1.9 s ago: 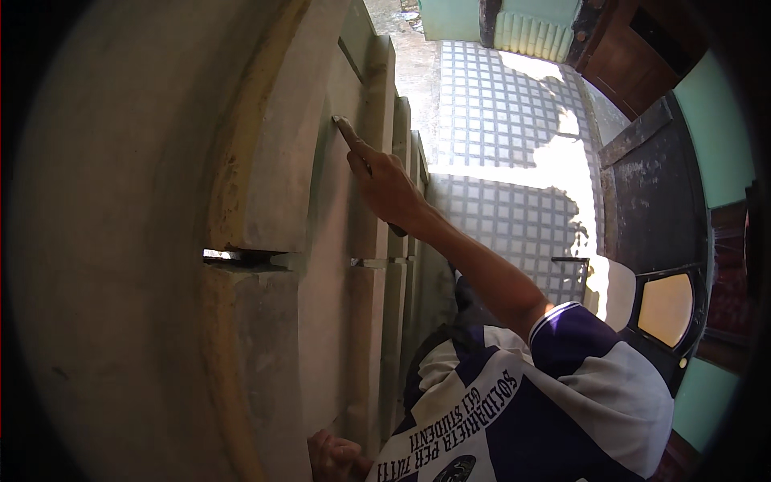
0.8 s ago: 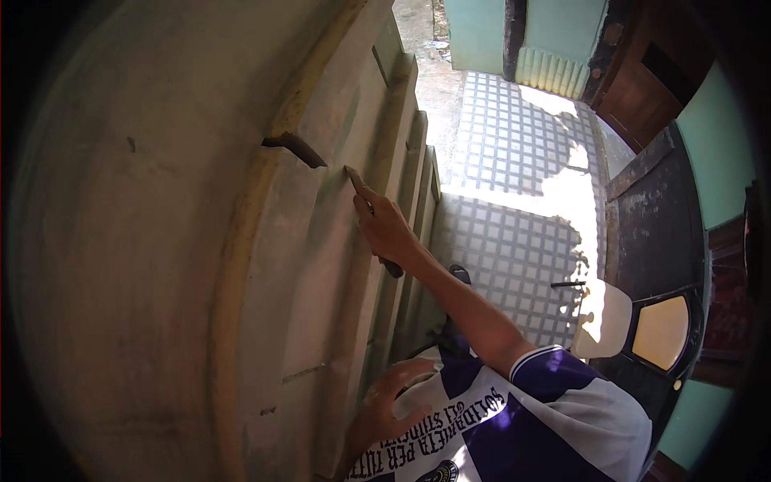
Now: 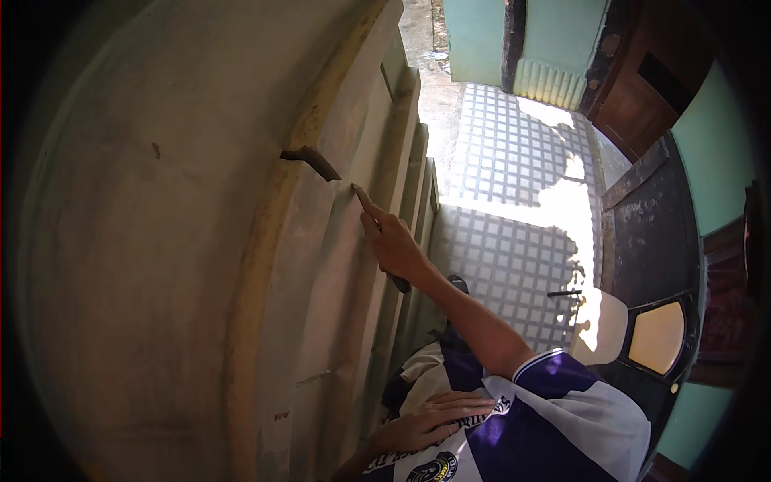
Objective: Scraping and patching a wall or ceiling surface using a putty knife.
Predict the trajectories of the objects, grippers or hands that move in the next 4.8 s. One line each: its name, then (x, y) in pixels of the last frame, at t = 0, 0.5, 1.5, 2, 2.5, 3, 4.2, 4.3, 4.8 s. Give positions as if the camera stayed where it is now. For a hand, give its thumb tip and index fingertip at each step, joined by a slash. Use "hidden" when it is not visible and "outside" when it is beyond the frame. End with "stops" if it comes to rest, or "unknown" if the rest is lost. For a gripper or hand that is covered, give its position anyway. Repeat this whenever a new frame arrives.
putty knife with dark handle: (376, 225) (374, 236) (363, 263) (362, 263) (363, 220) (368, 237) (368, 240) (367, 227) (378, 184)
left hand: (460, 432)/(488, 409) (373, 392)/(381, 390) (335, 411)/(329, 408) (338, 406)/(332, 405) (344, 411)/(339, 407) (345, 400)/(342, 400) (343, 398)/(339, 392) stops
right hand: (364, 216)/(360, 189) (364, 221)/(359, 196) (346, 251)/(345, 217) (346, 249)/(347, 215) (350, 210)/(353, 183) (355, 221)/(354, 192) (356, 223)/(355, 195) (355, 212)/(355, 183) (366, 174)/(367, 149)

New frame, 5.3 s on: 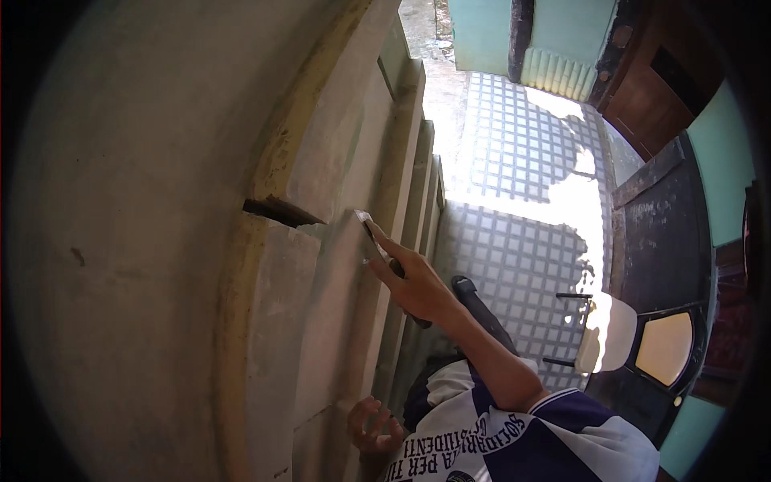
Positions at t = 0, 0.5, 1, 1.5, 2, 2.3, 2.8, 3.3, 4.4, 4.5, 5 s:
putty knife with dark handle: (392, 263) (386, 200) (390, 209) (381, 208) (381, 196) (380, 203) (380, 182) (383, 201) (385, 172) (381, 154) (388, 158)
left hand: (390, 420)/(387, 415) (338, 426)/(311, 449) (332, 382)/(285, 411) (324, 393)/(291, 399) (328, 395)/(280, 400) (325, 395)/(283, 401) (328, 396)/(276, 401) (329, 399)/(279, 406) (325, 405)/(276, 412) (323, 408)/(282, 413) (325, 402)/(282, 407)
right hand: (375, 260)/(374, 219) (370, 198)/(367, 170) (374, 196)/(368, 169) (368, 189)/(364, 163) (370, 179)/(364, 156) (367, 182)/(363, 157) (369, 169)/(365, 145) (371, 183)/(368, 156) (373, 161)/(369, 131) (368, 146)/(366, 116) (374, 159)/(372, 123)

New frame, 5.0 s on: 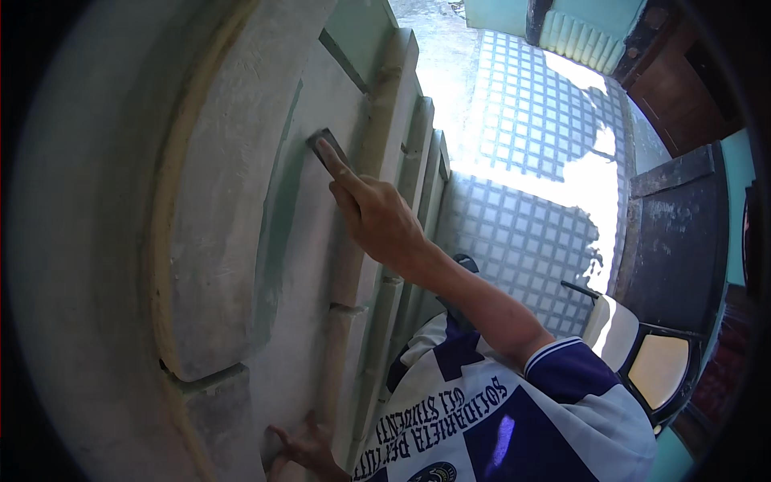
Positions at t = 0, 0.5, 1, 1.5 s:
putty knife with dark handle: (349, 188) (351, 184) (354, 184) (348, 167)
right hand: (332, 190)/(326, 140) (328, 185)/(322, 136) (336, 188)/(327, 141) (330, 173)/(321, 127)

